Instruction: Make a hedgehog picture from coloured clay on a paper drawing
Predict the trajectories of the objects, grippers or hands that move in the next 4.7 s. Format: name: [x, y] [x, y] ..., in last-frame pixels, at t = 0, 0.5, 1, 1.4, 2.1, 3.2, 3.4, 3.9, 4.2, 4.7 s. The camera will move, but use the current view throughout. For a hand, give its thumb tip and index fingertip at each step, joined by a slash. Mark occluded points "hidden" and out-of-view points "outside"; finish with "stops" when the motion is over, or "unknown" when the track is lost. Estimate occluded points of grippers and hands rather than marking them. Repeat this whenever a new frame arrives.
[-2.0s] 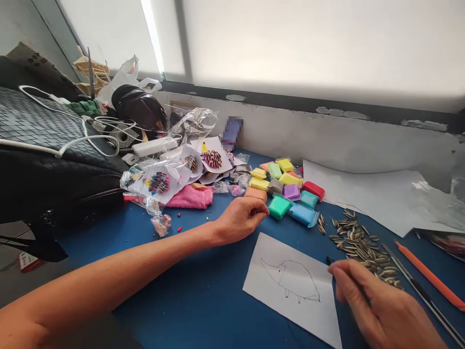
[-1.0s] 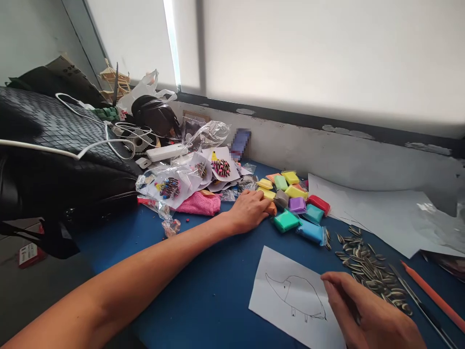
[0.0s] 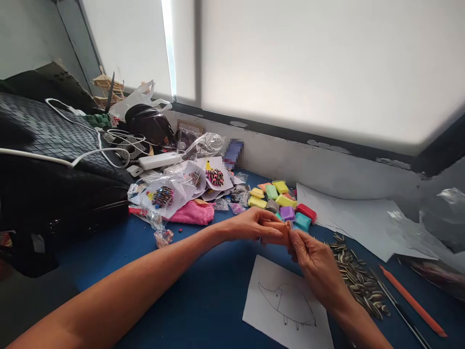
orange clay packet: [276, 233] [283, 224] [278, 239] [273, 234] [269, 233] [267, 242] [275, 232] [289, 231] [283, 240] [280, 236]
bright green clay packet: [277, 226] [277, 226] [277, 226] [277, 226] [277, 226] [277, 226] [277, 226] [277, 226] [280, 226] [272, 217]
left hand: [288, 235]/[284, 233] [289, 227]/[283, 221] [287, 224]/[282, 229] [284, 224]/[275, 226] [285, 245]/[275, 235] [284, 231]/[276, 233] [289, 245]/[280, 235] [273, 222]/[273, 218] [276, 234]/[277, 224] [275, 220]/[275, 210]
right hand: [283, 233]/[284, 244] [291, 226]/[287, 237] [287, 228]/[286, 243] [282, 229]/[279, 232] [272, 241]/[273, 244] [274, 239]/[273, 239] [280, 233]/[279, 230] [292, 235]/[292, 232] [289, 241]/[290, 239] [287, 237]/[289, 233]

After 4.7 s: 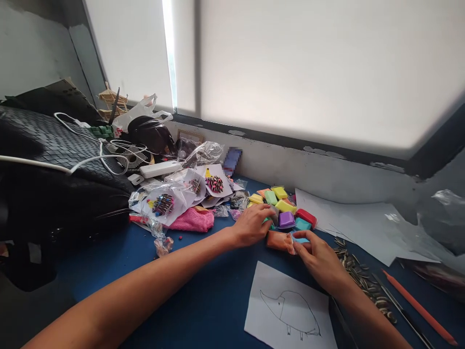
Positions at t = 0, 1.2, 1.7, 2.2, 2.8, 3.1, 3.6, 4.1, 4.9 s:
grey-brown clay packet: [271, 213] [271, 213] [271, 213] [271, 213] [281, 218] [306, 212] [295, 221] [280, 219] hidden
bright green clay packet: [270, 222] [248, 224] stops
purple clay packet: [286, 219] [286, 219] [286, 219] [283, 223] [288, 230] [291, 234] stops
blue clay packet: [300, 241] [300, 241] [290, 239] [295, 244] [303, 252] [307, 255] stops
left hand: [274, 225]/[274, 215] [291, 237]/[291, 225] [277, 225]/[274, 213] [271, 220]/[268, 210] [280, 219]/[278, 211] [286, 228]/[285, 217] [280, 253]/[280, 241] [282, 224]/[281, 214] [279, 227]/[279, 216]
right hand: [287, 243]/[289, 239] [295, 237]/[298, 229] [289, 234]/[291, 225] [282, 228]/[282, 218] [274, 217]/[276, 208] [296, 216]/[297, 210] [295, 226]/[296, 223] [286, 227]/[287, 221] [284, 215]/[287, 208]

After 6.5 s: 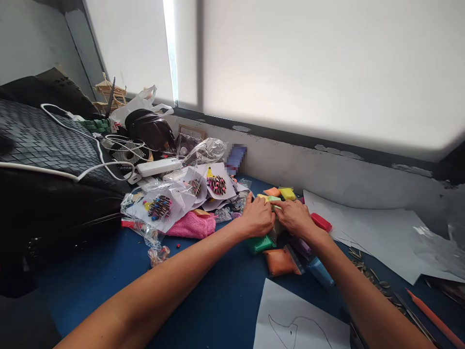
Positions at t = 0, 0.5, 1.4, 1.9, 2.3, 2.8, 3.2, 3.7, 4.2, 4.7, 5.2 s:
light green clay packet: [273, 200] [286, 198] [298, 232] [311, 228] [300, 237] [318, 226] [331, 229] [306, 241] [294, 239] [309, 273] [311, 271]
left hand: [274, 219]/[272, 208] [288, 205]/[283, 196] [305, 214]/[304, 213] [312, 223]/[312, 222] [308, 237]/[310, 231] [301, 221]/[305, 214] [297, 247]/[296, 228] [315, 261]/[311, 232] [300, 252]/[299, 236] [313, 297]/[316, 257] [325, 290]/[318, 277]
right hand: [272, 210]/[274, 203] [282, 205]/[283, 198] [299, 234]/[294, 228] [305, 233]/[300, 226] [309, 237]/[304, 237] [324, 234]/[321, 238] [341, 231]/[341, 238] [308, 237]/[304, 236] [302, 238]/[295, 236] [314, 272]/[316, 287] [322, 267]/[325, 296]

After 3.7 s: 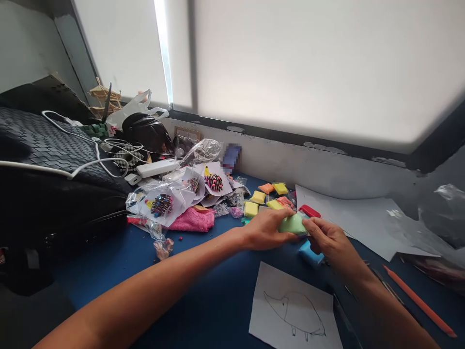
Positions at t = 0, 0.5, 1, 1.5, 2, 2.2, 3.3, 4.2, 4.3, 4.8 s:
light green clay packet: [294, 225] [283, 223] [294, 249] [294, 246] [291, 242] [287, 241] [298, 238] [297, 245] [295, 245] [303, 242]
left hand: [302, 242]/[299, 218] [289, 236]/[289, 222] [300, 271]/[303, 239] [308, 263]/[304, 254] [306, 248]/[299, 252] [300, 247]/[295, 254] [310, 254]/[293, 256] [289, 254]/[288, 259] [289, 254]/[287, 258] [302, 247]/[294, 259]
right hand: [297, 223]/[293, 223] [291, 224]/[286, 224] [299, 250]/[303, 264] [305, 243]/[309, 269] [305, 244]/[299, 261] [300, 249]/[298, 263] [300, 252]/[296, 260] [290, 261]/[289, 268] [292, 259]/[291, 269] [298, 255]/[296, 271]

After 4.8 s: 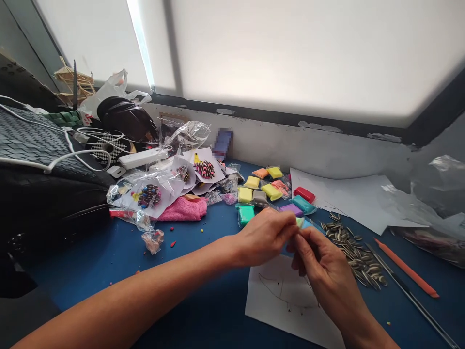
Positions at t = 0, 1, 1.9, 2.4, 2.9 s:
light green clay packet: [299, 222] [298, 227] [298, 223] [285, 207] [285, 205]
left hand: [298, 227]/[290, 240] [299, 229]/[286, 237] [289, 225]/[286, 205] [271, 219]/[269, 213] [275, 227]/[280, 217]
right hand: [293, 235]/[292, 251] [307, 227]/[302, 243] [308, 223]/[317, 245] [298, 206]/[302, 202] [280, 192]/[283, 187]

